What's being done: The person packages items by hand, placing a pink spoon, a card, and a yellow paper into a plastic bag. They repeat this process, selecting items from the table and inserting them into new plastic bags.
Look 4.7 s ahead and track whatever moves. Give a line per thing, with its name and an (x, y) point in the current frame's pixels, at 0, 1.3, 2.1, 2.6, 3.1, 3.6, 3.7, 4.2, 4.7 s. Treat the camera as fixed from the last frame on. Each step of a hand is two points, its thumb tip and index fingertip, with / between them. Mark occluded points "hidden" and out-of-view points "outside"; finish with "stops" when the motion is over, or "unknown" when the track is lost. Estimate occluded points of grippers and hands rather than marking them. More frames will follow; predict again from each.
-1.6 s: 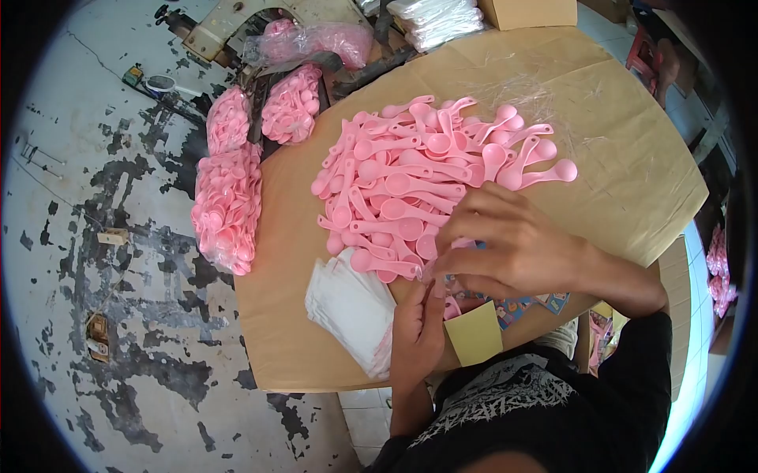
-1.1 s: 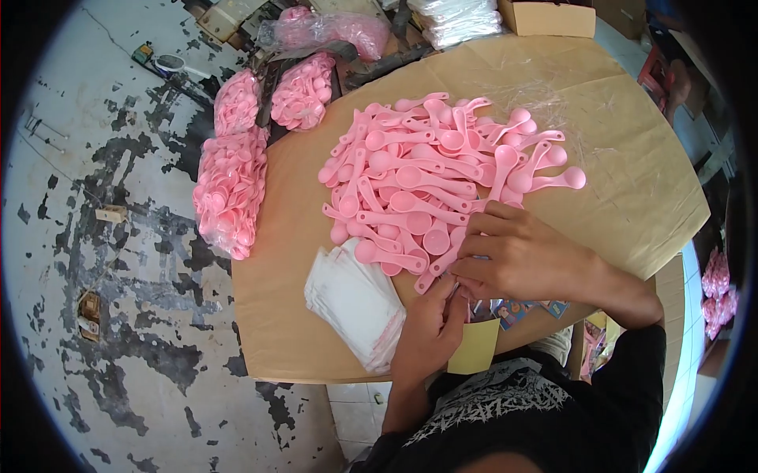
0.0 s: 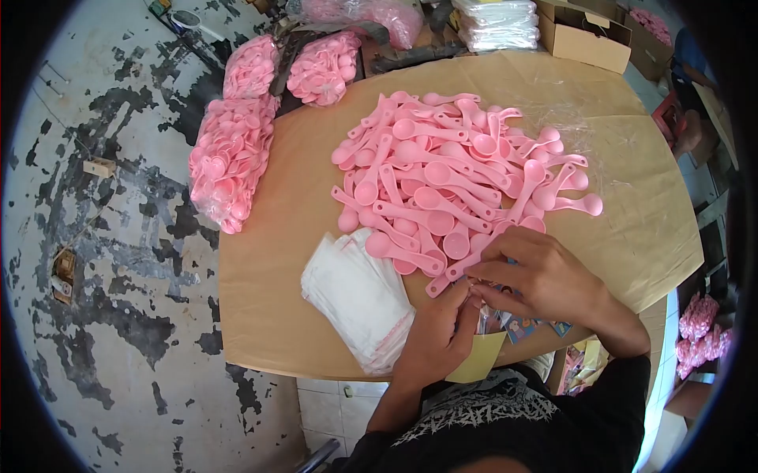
clear packet with pink spoon and card: (476, 339) (471, 315) (476, 319) (473, 322) (477, 303) (477, 308) (477, 309) (484, 313) (482, 323)
left hand: (474, 304)/(481, 294) (444, 295)/(458, 279) (442, 298)/(443, 295) (446, 306)/(455, 297) (448, 298)/(453, 273) (448, 298)/(451, 279) (448, 301)/(453, 284) (451, 295)/(461, 272) (438, 307)/(456, 301)
right hand: (486, 294)/(485, 277) (600, 142)/(592, 118) (622, 151)/(610, 138) (614, 158)/(605, 141) (492, 297)/(484, 284) (483, 304)/(470, 281) (489, 310)/(475, 294) (496, 283)/(473, 266) (514, 278)/(497, 287)

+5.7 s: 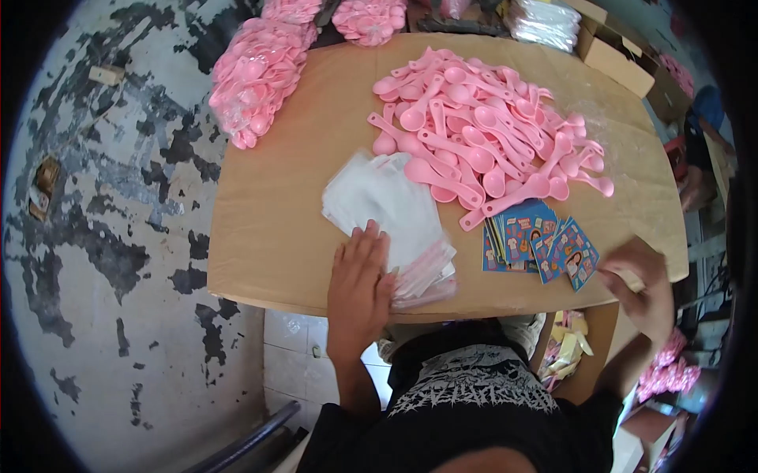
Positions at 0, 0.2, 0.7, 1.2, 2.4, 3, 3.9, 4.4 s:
clear plastic bag: hidden (395, 224) (395, 224) (415, 238) (434, 217) (428, 222) (470, 250) (469, 251)
blue picture card with yellow back: (576, 254) (576, 254) (576, 254) hidden (550, 219) (540, 217) (534, 242) (531, 243)
left hand: (386, 272)/(382, 237) (392, 274)/(389, 238) (389, 269)/(400, 245) (450, 256)/(476, 236) (502, 226)/(499, 210) (506, 223)/(509, 207) (508, 233)/(514, 222) (519, 249)/(524, 218)
right hand: (603, 278)/(605, 265) (455, 244)/(463, 222) (437, 220)/(444, 217) (499, 261)/(495, 256) (560, 221)/(555, 214) (551, 225)/(547, 217) (542, 256)/(536, 241) (537, 253)/(530, 242)

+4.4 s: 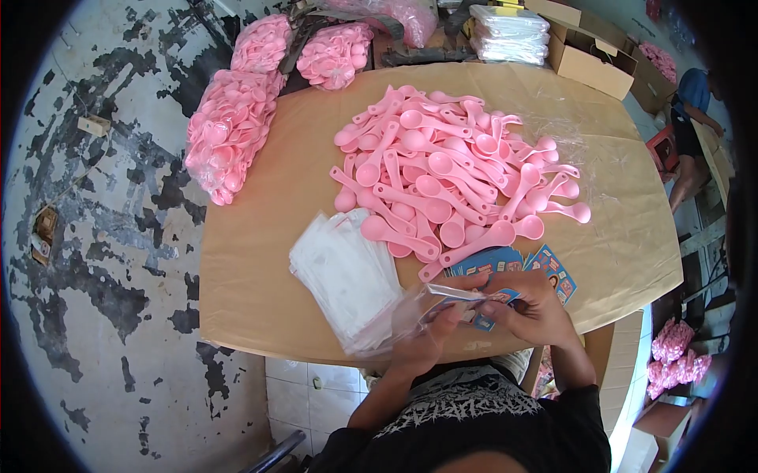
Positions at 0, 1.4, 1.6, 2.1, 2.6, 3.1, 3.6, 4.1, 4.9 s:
clear plastic bag: (412, 315) (371, 260) (380, 255) (442, 321) (436, 357) (367, 340) (380, 326) (358, 314) (422, 323)
blue picture card with yellow back: (480, 300) (425, 279) (432, 276) (432, 316) (411, 363) (321, 364) (344, 339) (323, 327) (394, 338)
pink plastic spoon: (461, 176) (461, 176) (461, 176) (461, 176) (461, 176) (461, 176) (466, 182) (485, 254) (460, 316)
left hand: (462, 311)/(469, 278) (399, 301)/(414, 288) (433, 297)/(438, 284) (408, 322)/(421, 286) (448, 376)/(443, 319) (366, 349)/(331, 329) (405, 329)/(363, 299) (354, 315)/(321, 293) (438, 327)/(410, 270)
right hand: (486, 309)/(479, 298) (451, 296)/(440, 278) (462, 292)/(451, 276) (459, 322)/(456, 308) (446, 347)/(451, 332) (511, 263)/(510, 263) (474, 195)/(477, 179) (496, 263)/(491, 249) (480, 318)/(477, 296)

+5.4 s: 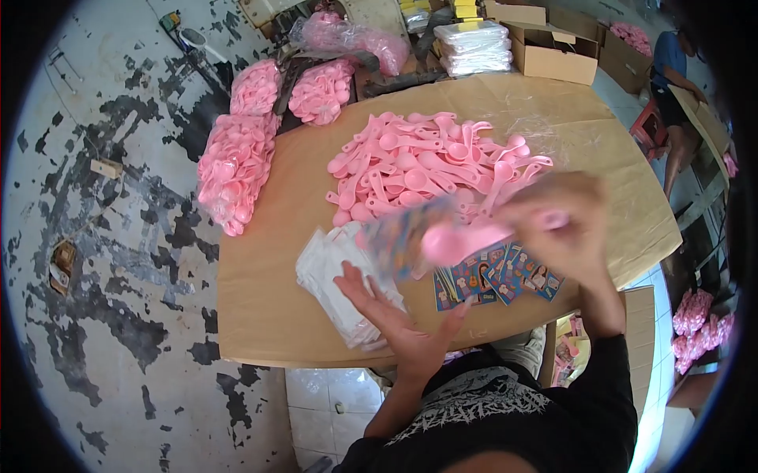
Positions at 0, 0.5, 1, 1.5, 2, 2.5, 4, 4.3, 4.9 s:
clear plastic bag: (448, 236) (451, 301) (423, 283) (441, 276) (448, 292) (419, 297) (454, 291) (456, 291) (460, 289)
blue picture card with yellow back: (405, 236) (420, 276) (429, 303) (443, 298) (445, 314) (420, 316) (456, 304) (457, 302) (463, 301)
pink plastic spoon: (480, 235) (453, 258) (435, 273) (455, 272) (463, 284) (435, 292) (462, 265) (462, 264) hidden
left hand: (459, 301)/(340, 276) (494, 320)/(447, 260) (400, 273)/(396, 247) (416, 265)/(419, 239) (432, 273)/(434, 250) (385, 266)/(398, 246) (428, 274)/(435, 254) (430, 274)/(441, 261) (451, 295)/(435, 290)
right hand: (499, 221)/(505, 212) (440, 295)/(458, 283) (429, 252)/(421, 242) (436, 246)/(424, 229) (442, 242)/(437, 229) (578, 149)/(573, 133) (472, 262)/(458, 253) (488, 264)/(472, 264) (491, 268)/(474, 247)

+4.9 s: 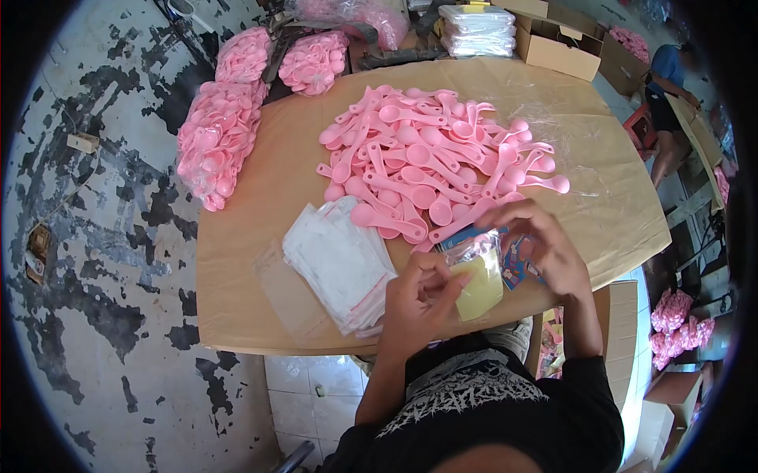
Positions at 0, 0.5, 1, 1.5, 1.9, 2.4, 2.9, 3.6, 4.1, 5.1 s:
clear plastic bag: (290, 292) (294, 291) (396, 304) (410, 272) (418, 275) (396, 256) (403, 264) (384, 267) (381, 274) (390, 268)
blue picture card with yellow back: (540, 255) (540, 255) (540, 255) (540, 255) (540, 255) (540, 255) (514, 254) (516, 238) (508, 229) (494, 243)
left hand: (463, 278)/(446, 273) (319, 347)/(299, 314) (409, 321)/(410, 323) (406, 276)/(413, 247) (422, 262)/(445, 236) (415, 245)/(413, 223) (400, 245)/(426, 227) (401, 256)/(419, 245) (394, 263)/(414, 255) (389, 250)/(408, 222)
right hand: (506, 252)/(492, 228) (670, 298)/(673, 279) (424, 323)/(411, 307) (451, 300)/(455, 291) (509, 254)/(514, 242) (545, 257)/(552, 225) (518, 285)/(509, 245) (526, 247)/(529, 217) (522, 228)/(525, 220) (519, 246)/(513, 233)

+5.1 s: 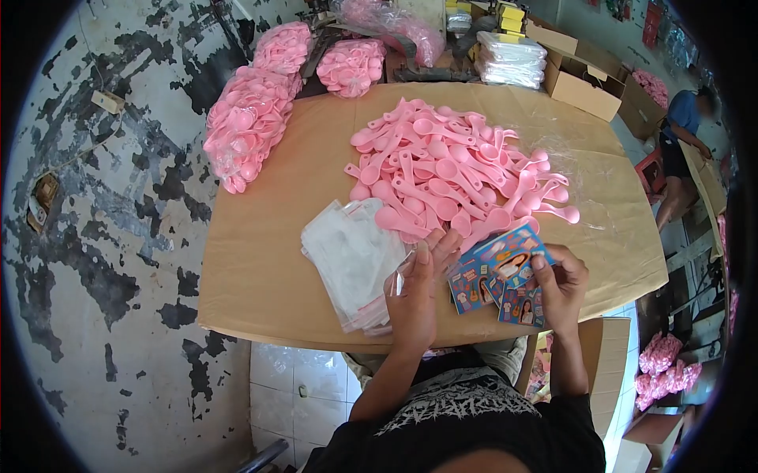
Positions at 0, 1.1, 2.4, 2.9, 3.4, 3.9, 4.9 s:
clear plastic bag: (411, 270) (416, 252) (427, 255) (417, 256) (352, 278) (467, 291) (401, 332)
blue picture card with yellow back: (512, 257) (476, 256) (477, 259) (484, 247) (472, 268) (465, 288) (361, 341)
left hand: (418, 249)/(436, 228) (421, 247)/(431, 223) (433, 262)/(451, 231) (452, 275)/(443, 234) (405, 267)/(421, 238) (463, 273)/(477, 256) (408, 371)/(399, 315)
right hand: (534, 262)/(530, 250) (504, 264)/(505, 252) (487, 274)/(479, 251) (502, 268)/(488, 256) (490, 279)/(482, 265) (484, 293)/(477, 280) (458, 279)/(450, 265)

